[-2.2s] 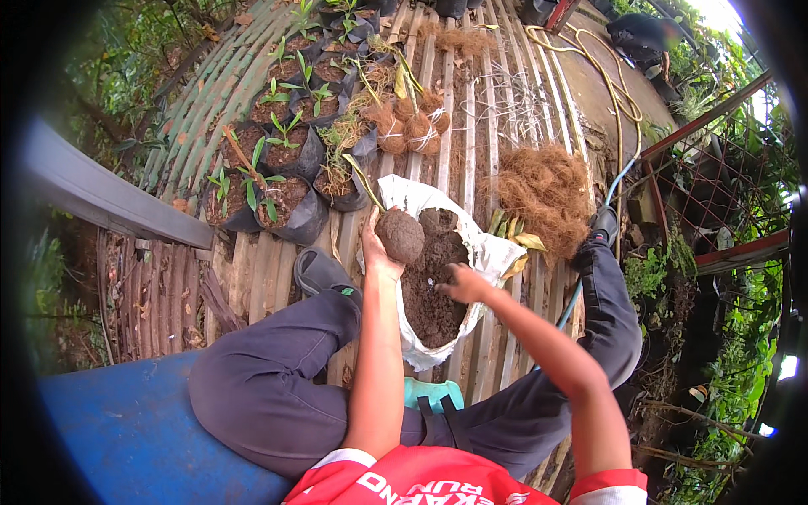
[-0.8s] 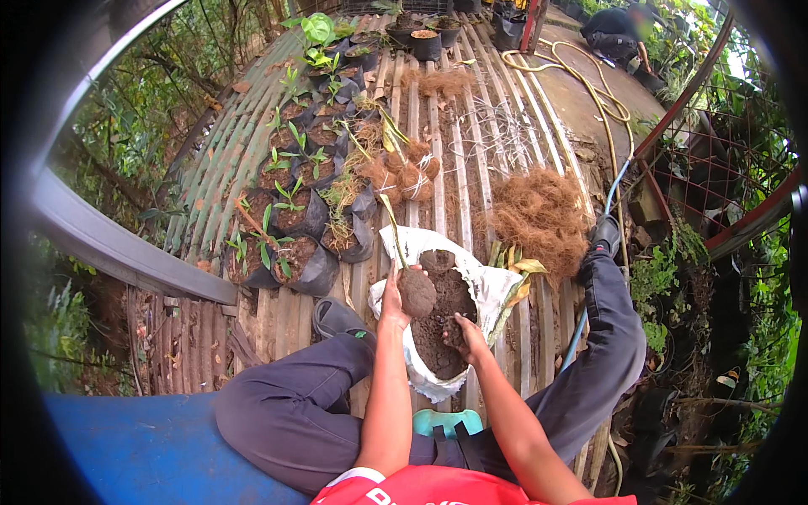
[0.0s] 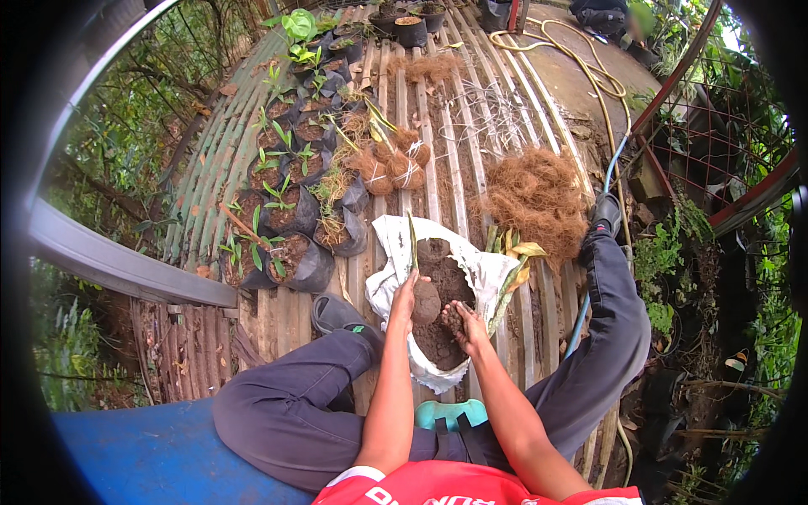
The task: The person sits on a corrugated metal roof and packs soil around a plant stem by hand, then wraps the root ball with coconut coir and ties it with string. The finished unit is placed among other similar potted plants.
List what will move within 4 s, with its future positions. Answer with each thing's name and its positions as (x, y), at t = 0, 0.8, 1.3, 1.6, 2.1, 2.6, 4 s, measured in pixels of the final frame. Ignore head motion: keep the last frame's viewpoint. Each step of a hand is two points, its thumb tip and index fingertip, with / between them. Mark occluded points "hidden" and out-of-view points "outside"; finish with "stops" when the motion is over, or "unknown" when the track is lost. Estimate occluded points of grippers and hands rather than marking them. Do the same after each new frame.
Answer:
soil ball with snake plant leaf: (423, 300) (439, 312) (433, 317) (434, 315) (447, 307) (456, 301) (441, 300)
left hand: (412, 268)/(428, 279) (422, 285)/(431, 295) (433, 293)/(432, 301) (434, 294)/(434, 298) (439, 284)/(439, 288) (482, 319)/(477, 290) (442, 284)/(436, 287)
right hand: (460, 302)/(454, 302) (448, 294)/(447, 285) (438, 301)/(443, 284) (445, 292)/(446, 276) (458, 286)/(439, 284) (470, 283)/(448, 274) (467, 278)/(452, 271)

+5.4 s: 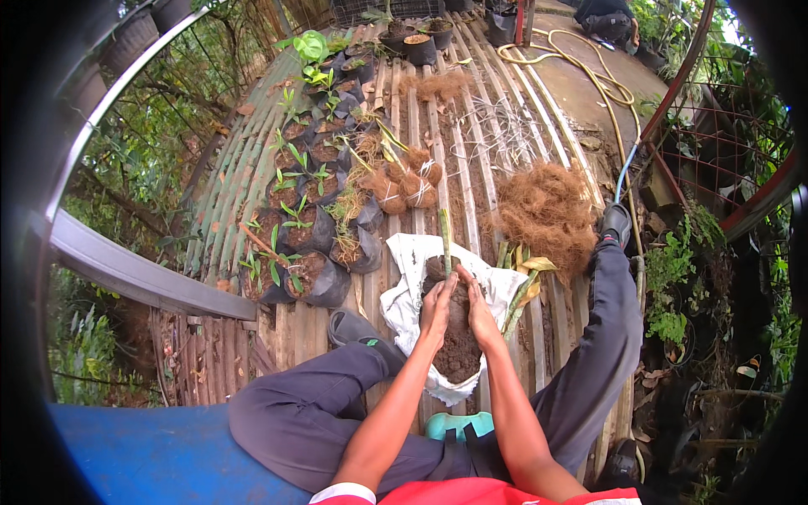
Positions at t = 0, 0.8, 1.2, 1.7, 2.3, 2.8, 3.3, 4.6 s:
soil ball with snake plant leaf: (454, 300) (464, 305) (467, 302) (469, 306) (472, 309) (476, 305) (474, 304) (480, 295)
left hand: (452, 276)/(455, 278) (451, 280)/(462, 277) (468, 280)/(464, 278) (479, 289)/(473, 283) (469, 285)/(467, 278) (486, 290)/(476, 275) (471, 272)/(474, 269) (492, 294)/(475, 272)
right hand: (474, 284)/(460, 270) (493, 279)/(470, 275) (483, 285)/(474, 272) (485, 285)/(479, 271) (484, 285)/(477, 275) (491, 283)/(484, 269) (489, 279)/(483, 257) (502, 279)/(488, 267)

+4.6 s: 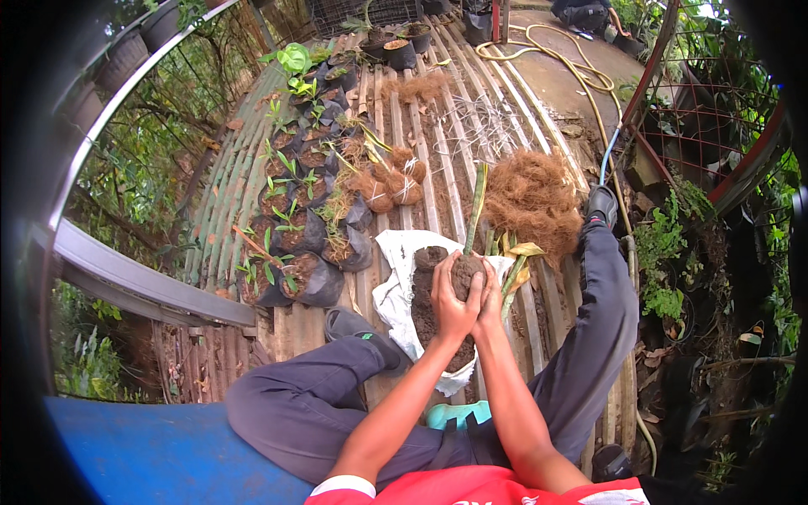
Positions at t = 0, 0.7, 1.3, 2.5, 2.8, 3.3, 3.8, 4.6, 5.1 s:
soil ball with snake plant leaf: (466, 279) (475, 294) (465, 279) (467, 290) (466, 296) (463, 290) (469, 291) (470, 301) (479, 293)
left hand: (476, 275)/(458, 255) (499, 312)/(493, 278) (452, 256)/(457, 254) (449, 263)/(466, 266) (461, 264)/(466, 267) (449, 254)/(462, 270) (446, 252)/(456, 267) (484, 298)/(483, 284) (490, 291)/(486, 272)

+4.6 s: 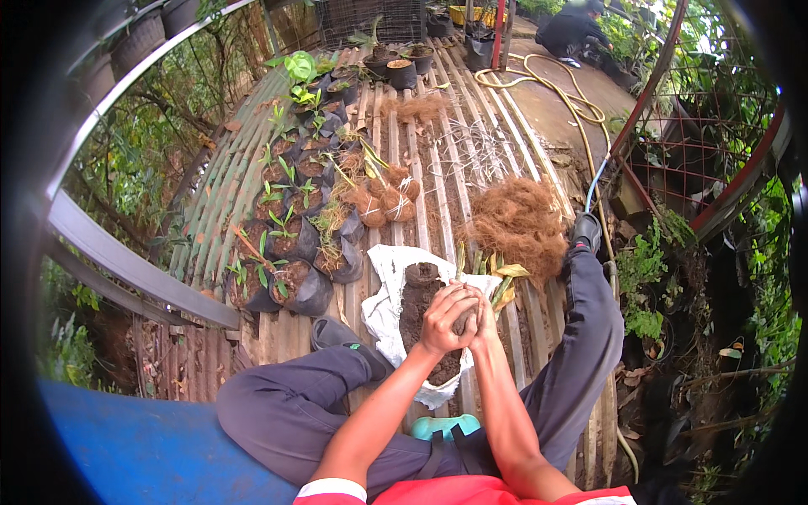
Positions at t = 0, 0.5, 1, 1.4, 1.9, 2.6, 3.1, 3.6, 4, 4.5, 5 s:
soil ball with snake plant leaf: (461, 314) (469, 307) (474, 309) (469, 289) (438, 282) (406, 289) (410, 288) (413, 280) (422, 278) (427, 272) (444, 269)
clump of brown coconut coir: hidden hidden hidden hidden (528, 193) (520, 210) (565, 152) (562, 199) (435, 292) (455, 285) (467, 280)
left hand: (475, 312)/(474, 298) (480, 305)/(478, 288) (494, 312)/(488, 292) (461, 253)/(474, 260) (422, 253)/(441, 256) (381, 266)/(407, 266) (387, 264)/(411, 265) (390, 257)/(413, 258) (398, 250)/(419, 249) (401, 252)/(408, 251) (436, 249)/(435, 243)
right hand: (474, 284)/(453, 278) (484, 284)/(470, 277) (484, 284)/(475, 276) (500, 255)/(489, 240) (514, 218)/(504, 217) (530, 213)/(530, 193) (576, 151)/(574, 151) (576, 210)/(568, 202) (477, 278)/(469, 267) (483, 274)/(458, 266) (478, 270)/(455, 254)

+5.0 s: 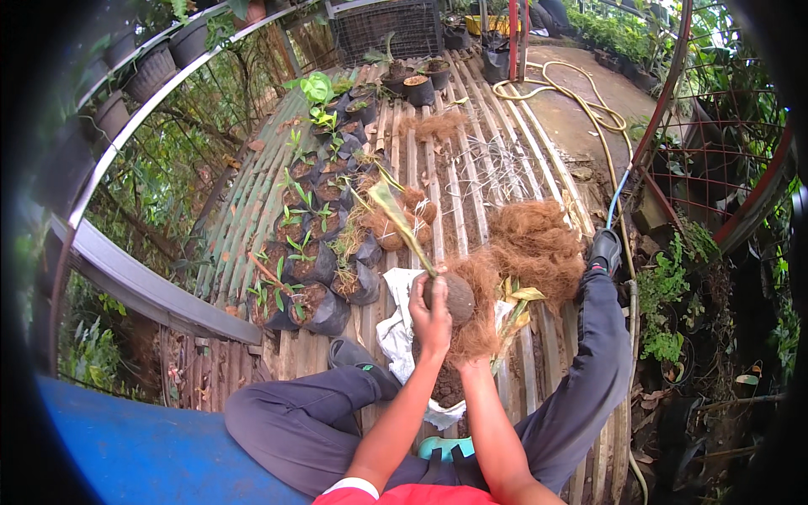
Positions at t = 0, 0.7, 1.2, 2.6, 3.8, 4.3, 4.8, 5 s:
soil ball with snake plant leaf: (449, 299) (481, 302) (485, 272) (431, 262) (478, 273) (485, 279) stops
clump of brown coconut coir: (472, 309) (480, 313) (489, 284) (436, 270) (472, 278) stops
left hand: (439, 281)/(439, 274) (433, 271)/(431, 248) (447, 271)/(459, 269) (405, 249)/(431, 241) (461, 274)/(465, 265) (489, 313)/(480, 265) (489, 298)/(483, 259) (492, 302)/(488, 265)
right hand: (484, 300)/(463, 283) (508, 299)/(478, 285) (516, 266)/(475, 258) (490, 272)/(469, 257) (465, 294)/(500, 249) (491, 277)/(514, 259) (472, 295)/(498, 251) (473, 295)/(498, 253)

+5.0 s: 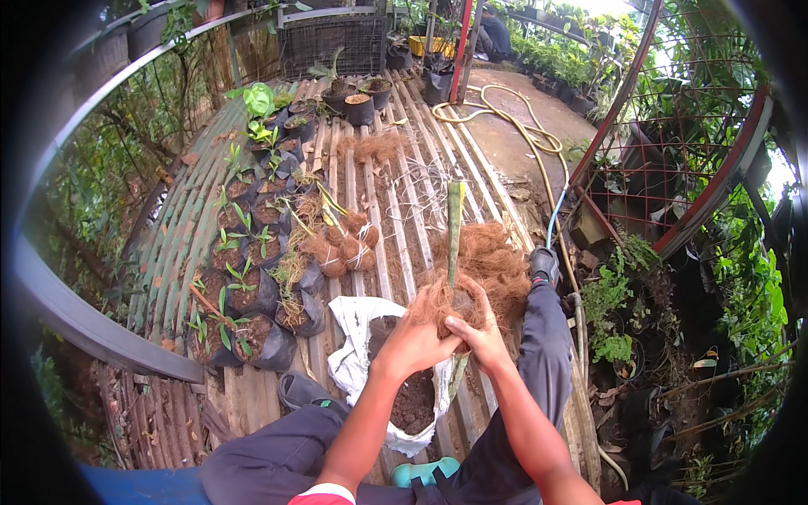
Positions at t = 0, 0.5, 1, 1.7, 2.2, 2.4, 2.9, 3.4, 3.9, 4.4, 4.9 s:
soil ball with snake plant leaf: (456, 307) (440, 313) (444, 312) (435, 326) (442, 324) (444, 327) (447, 332) (448, 333) (433, 329) (422, 311) (446, 317)
clump of brown coconut coir: (446, 307) (436, 314) (440, 313) (433, 327) (439, 324) (440, 327) (442, 331) (444, 332) (430, 330) (422, 312) (446, 319)
left hand: (462, 329)/(455, 292) (453, 315)/(435, 285) (430, 319)/(419, 280) (447, 330)/(439, 283) (454, 328)/(443, 287) (461, 350)/(443, 286) (462, 355)/(452, 294) (462, 350)/(458, 297) (451, 331)/(448, 296) (416, 299)/(420, 286) (462, 314)/(459, 299)
right hand: (443, 323)/(461, 279) (428, 352)/(453, 288) (442, 336)/(453, 284) (453, 332)/(451, 283) (461, 308)/(465, 274) (462, 309)/(460, 278) (441, 333)/(458, 289) (437, 343)/(460, 285) (435, 345)/(447, 293) (431, 355)/(451, 286) (446, 351)/(468, 287)

